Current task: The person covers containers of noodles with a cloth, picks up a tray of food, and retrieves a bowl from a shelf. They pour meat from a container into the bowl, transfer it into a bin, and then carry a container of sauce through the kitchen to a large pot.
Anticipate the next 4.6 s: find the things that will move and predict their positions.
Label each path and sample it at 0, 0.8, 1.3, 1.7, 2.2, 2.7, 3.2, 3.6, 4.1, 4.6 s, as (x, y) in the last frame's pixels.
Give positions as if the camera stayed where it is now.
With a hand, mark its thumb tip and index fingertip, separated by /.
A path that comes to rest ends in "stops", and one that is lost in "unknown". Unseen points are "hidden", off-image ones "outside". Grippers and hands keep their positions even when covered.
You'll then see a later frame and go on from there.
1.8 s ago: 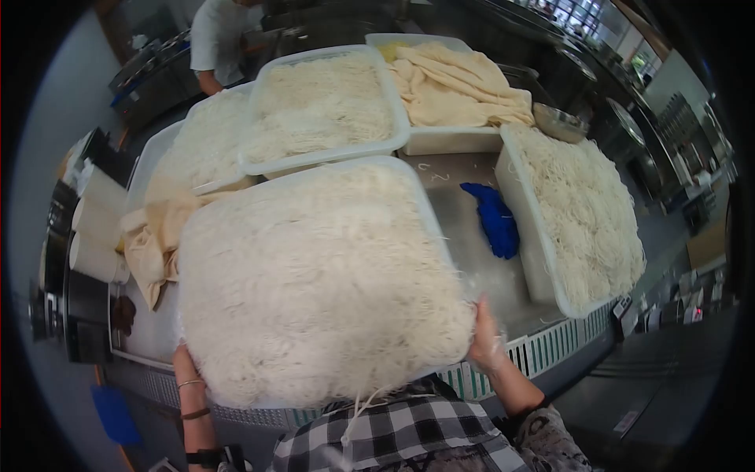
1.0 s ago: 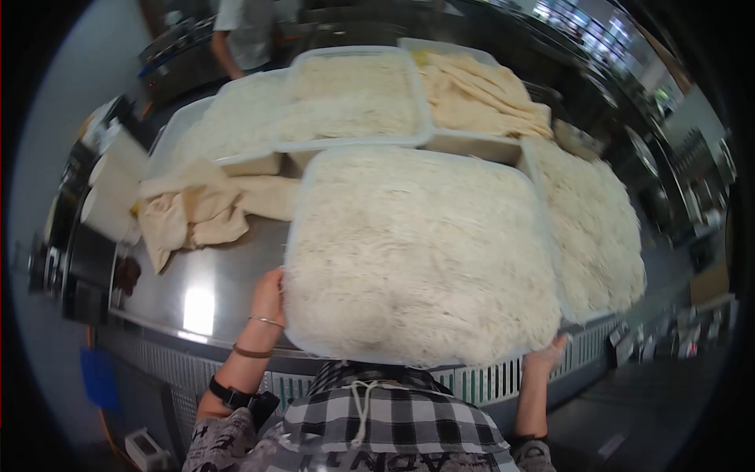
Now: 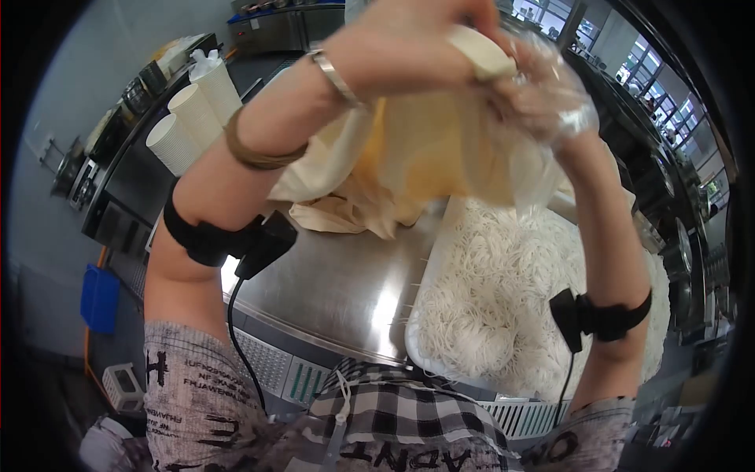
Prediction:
large cream cloth: (407, 147) (485, 220) (658, 251) (570, 301) (568, 305) (542, 282) (534, 294) (536, 258) stops
left hand: (503, 63)/(492, 45) (243, 108)/(240, 107) (353, 114)/(365, 64) (486, 412)/(505, 406) (442, 374)/(459, 364) (452, 384)/(459, 382) (463, 438)/(469, 432) (339, 468)/(335, 461) (258, 422)/(262, 420) (187, 359)/(191, 361)

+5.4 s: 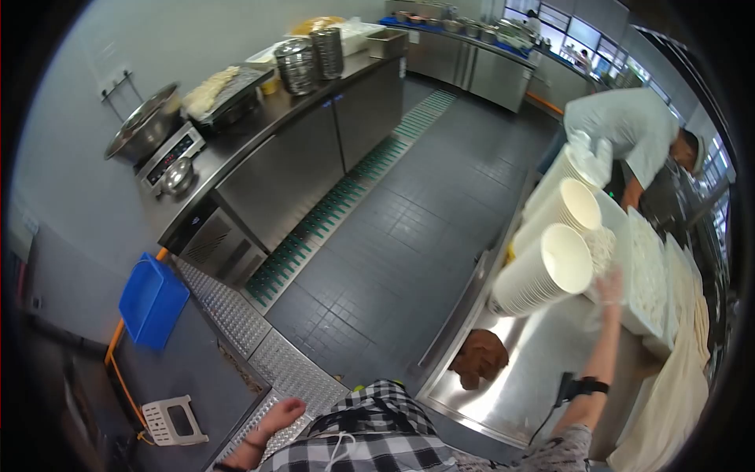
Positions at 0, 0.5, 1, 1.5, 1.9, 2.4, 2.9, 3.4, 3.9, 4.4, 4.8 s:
plastic-wrapped metal tray of dumplings: (226, 94) (226, 94) (226, 94) (229, 95) (231, 90) (234, 86) (265, 87) (240, 169) (286, 291) (391, 323) (444, 328)
left hand: (304, 409)/(304, 407) (317, 235)/(319, 234) (195, 138)/(201, 147) (193, 113)/(201, 112) (192, 110)/(198, 108) (192, 113)/(200, 113) (199, 89)/(212, 86) (220, 96)/(227, 96) (266, 162)/(270, 174) (321, 164)/(328, 187) (336, 166)/(350, 180)
right hand: (599, 280)/(613, 271) (558, 251)/(554, 249) (371, 134)/(372, 137) (245, 88)/(248, 95) (234, 75)/(237, 74) (224, 74)/(235, 69) (188, 102)/(202, 99) (162, 140)/(155, 139) (174, 200)/(173, 201) (257, 246)/(264, 256) (300, 220)/(310, 232)

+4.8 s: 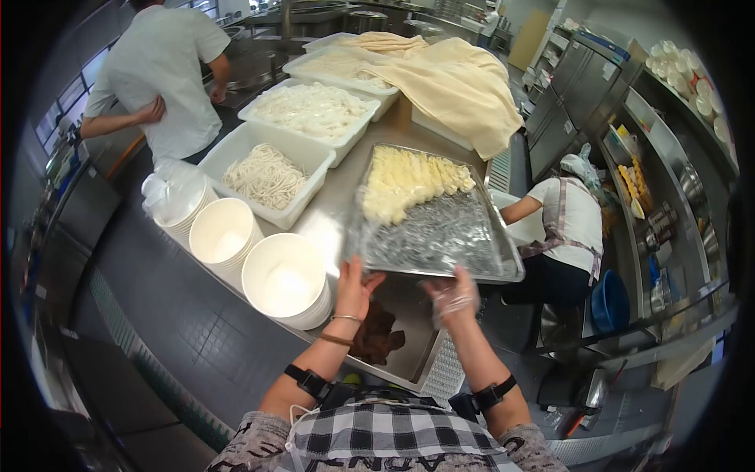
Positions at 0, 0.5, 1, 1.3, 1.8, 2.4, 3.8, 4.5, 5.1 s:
plastic-wrapped metal tray of dumplings: (431, 215) (420, 192) stops
large steel bowl: hidden hidden (702, 191) (702, 191) (702, 191) (699, 186) (703, 188) (709, 187) (708, 251)
left hand: (362, 262)/(363, 257) (390, 319)/(384, 307) (544, 301)/(545, 299) (653, 262)/(651, 262) (687, 192)/(684, 188) (696, 184)/(697, 177) (706, 190)/(701, 180) (720, 185)/(715, 176) (695, 262)/(695, 249)
right hand: (450, 270)/(445, 271) (489, 351)/(488, 348) (551, 418)/(549, 417) (618, 367)/(616, 366) (676, 302)/(690, 307) (679, 299)/(684, 303) (671, 308)/(678, 304) (675, 305)/(680, 308) (681, 304)/(681, 294)

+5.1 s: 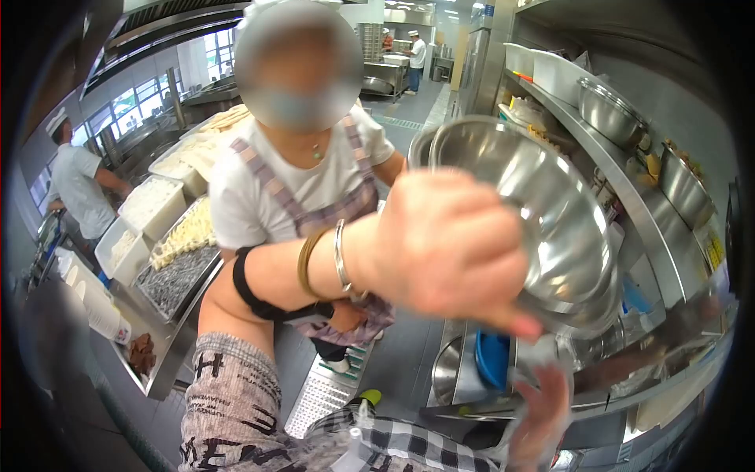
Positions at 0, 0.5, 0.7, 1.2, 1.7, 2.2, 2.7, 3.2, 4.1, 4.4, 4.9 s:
small steel bowl: (525, 212) (348, 377) (322, 390) (293, 415) (286, 429) (288, 441) (198, 386) (139, 362) (153, 333) stops
large steel bowl: (537, 254) (347, 371) (321, 377) (288, 407) (280, 425) (291, 439) (304, 414) (222, 408) (177, 425) (106, 409) (83, 360)
left hand: (516, 312)/(477, 262) (324, 443)/(307, 416) (296, 446)/(285, 417) (292, 396)/(295, 369) (294, 401)/(296, 391) (277, 409)/(269, 404) (176, 395)/(177, 394) (139, 384)/(140, 383) (120, 369)/(126, 369) (108, 443)/(114, 444) (87, 395)/(93, 396)
right hand: (549, 412)/(567, 376) (433, 400)/(420, 385) (396, 407)/(394, 376) (352, 416)/(347, 380) (339, 423)/(326, 385) (342, 435)/(331, 405) (356, 419)/(356, 400) (278, 409)/(279, 406) (211, 421)/(212, 425) (136, 413)/(137, 414) (107, 370)/(107, 374)

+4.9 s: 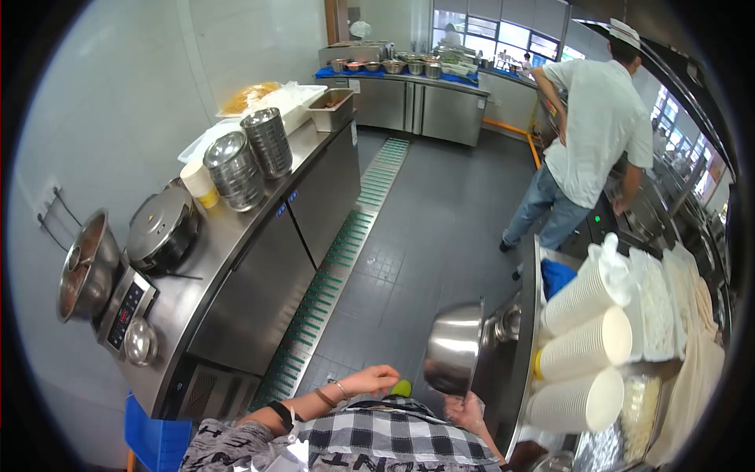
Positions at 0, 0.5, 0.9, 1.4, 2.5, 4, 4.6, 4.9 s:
large steel bowl: (455, 348) (428, 237) (432, 163) (416, 133) (349, 95) (343, 105) (351, 74) (366, 67)
rectangular steel pan: (332, 109) (332, 109) (332, 109) (332, 109) (344, 59) (344, 67) (347, 43) (356, 38)
left hand: (395, 381)/(397, 380) (334, 234)/(334, 244) (332, 125)/(333, 132) (317, 106)/(317, 115) (334, 59)/(336, 58) (352, 72)/(355, 69) (349, 48)/(353, 46) (355, 40)/(358, 39)
right hand: (458, 388)/(453, 393) (445, 267)/(448, 269) (442, 183)/(444, 183) (432, 142)/(433, 142) (358, 94)/(359, 95) (353, 102)/(351, 104) (366, 74)/(365, 76) (380, 68)/(380, 69)

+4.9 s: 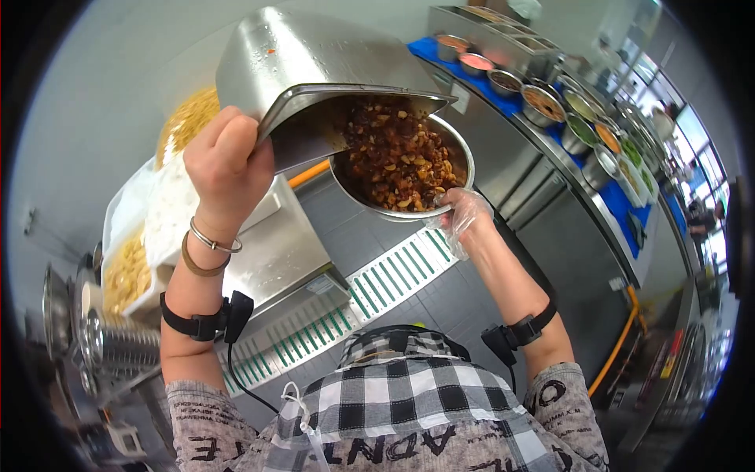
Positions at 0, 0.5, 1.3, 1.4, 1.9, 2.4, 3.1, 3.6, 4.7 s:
large steel bowl: (403, 165) (515, 172) (576, 167) (577, 163) (565, 152) (563, 150) (559, 121) (548, 78) (507, 24)
rectangular steel pan: (324, 83) (533, 74) (601, 103) (597, 100) (566, 91) (515, 98) (433, 114) (433, 12) (460, 7)
left hand: (255, 135)/(247, 148) (493, 73)/(494, 83) (583, 92)/(588, 96) (578, 88)/(584, 91) (547, 73)/(550, 75) (489, 96)/(490, 91) (407, 143)/(400, 137) (406, 18)/(403, 16) outside
right hand: (442, 196)/(445, 193) (538, 208)/(540, 207) (588, 195)/(588, 194) (588, 190)/(589, 189) (580, 178)/(580, 176) (580, 172)/(579, 172) (581, 145)/(581, 145) (571, 99)/(571, 99) (494, 19)/(505, 26)

